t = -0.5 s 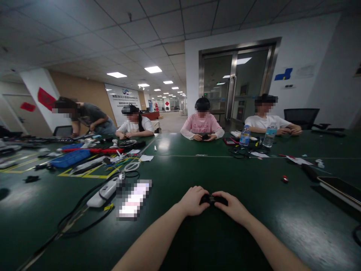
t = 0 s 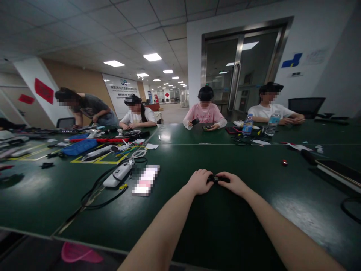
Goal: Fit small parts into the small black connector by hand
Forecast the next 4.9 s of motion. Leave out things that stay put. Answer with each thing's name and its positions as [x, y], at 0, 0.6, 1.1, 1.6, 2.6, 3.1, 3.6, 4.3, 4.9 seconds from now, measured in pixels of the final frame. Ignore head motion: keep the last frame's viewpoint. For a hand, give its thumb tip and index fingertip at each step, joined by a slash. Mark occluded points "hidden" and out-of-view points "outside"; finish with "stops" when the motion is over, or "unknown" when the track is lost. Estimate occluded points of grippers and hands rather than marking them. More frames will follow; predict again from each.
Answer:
small dark insert part: [216, 179] [217, 180] [217, 182] [217, 183] [217, 181] [230, 168] [239, 163] [239, 163] [234, 167]
right hand: [219, 182]/[216, 177] [220, 184]/[216, 177] [221, 187]/[215, 179] [218, 187]/[215, 182] [219, 184]/[215, 180] [232, 171]/[229, 167] [240, 165]/[239, 163] [240, 165]/[239, 162] [235, 169]/[233, 166]

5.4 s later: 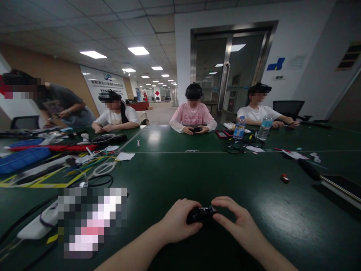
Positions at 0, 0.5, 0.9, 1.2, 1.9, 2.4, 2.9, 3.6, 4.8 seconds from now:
small dark insert part: [213, 210] [203, 212] [203, 213] stops
right hand: [215, 213]/[210, 206] [208, 223]/[201, 216] [209, 224]/[201, 216] [210, 225]/[201, 211] [208, 223]/[201, 218] stops

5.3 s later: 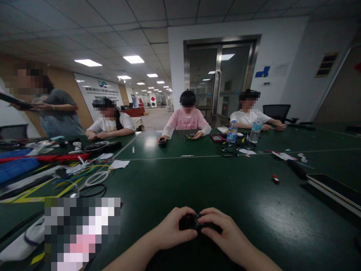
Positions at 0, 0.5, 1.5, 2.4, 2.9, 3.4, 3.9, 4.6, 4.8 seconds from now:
right hand: [203, 230]/[196, 224] [203, 229]/[196, 224] [204, 230]/[196, 223] [204, 230]/[196, 220] [204, 230]/[196, 218] [203, 232]/[196, 220] [203, 231]/[196, 223] [204, 236]/[196, 226] [203, 237]/[196, 225]

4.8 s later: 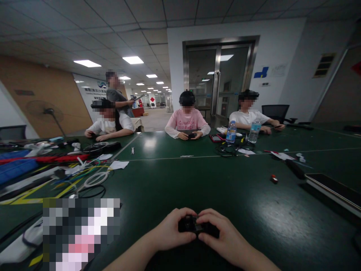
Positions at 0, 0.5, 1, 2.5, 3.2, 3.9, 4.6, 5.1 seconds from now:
small dark insert part: [198, 227] [199, 227] [199, 226] [225, 196] [225, 195] [222, 197] [215, 203] [199, 225]
right hand: [203, 237]/[195, 225] [203, 235]/[196, 226] [203, 234]/[196, 225] [225, 199]/[224, 193] [225, 199]/[224, 191] [223, 202]/[221, 194] [217, 207]/[214, 198] [203, 233]/[194, 224]

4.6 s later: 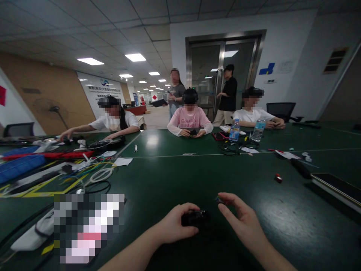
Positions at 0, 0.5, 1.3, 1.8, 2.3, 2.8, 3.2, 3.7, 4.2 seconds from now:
small dark insert part: [218, 200] [202, 221] [201, 219] [201, 220] [199, 217] [200, 217] [200, 220] stops
right hand: [220, 204]/[217, 196] [206, 229]/[197, 219] [207, 229]/[198, 214] [207, 228]/[199, 217] [207, 227]/[198, 221] [207, 223]/[200, 210] [205, 227]/[198, 216] stops

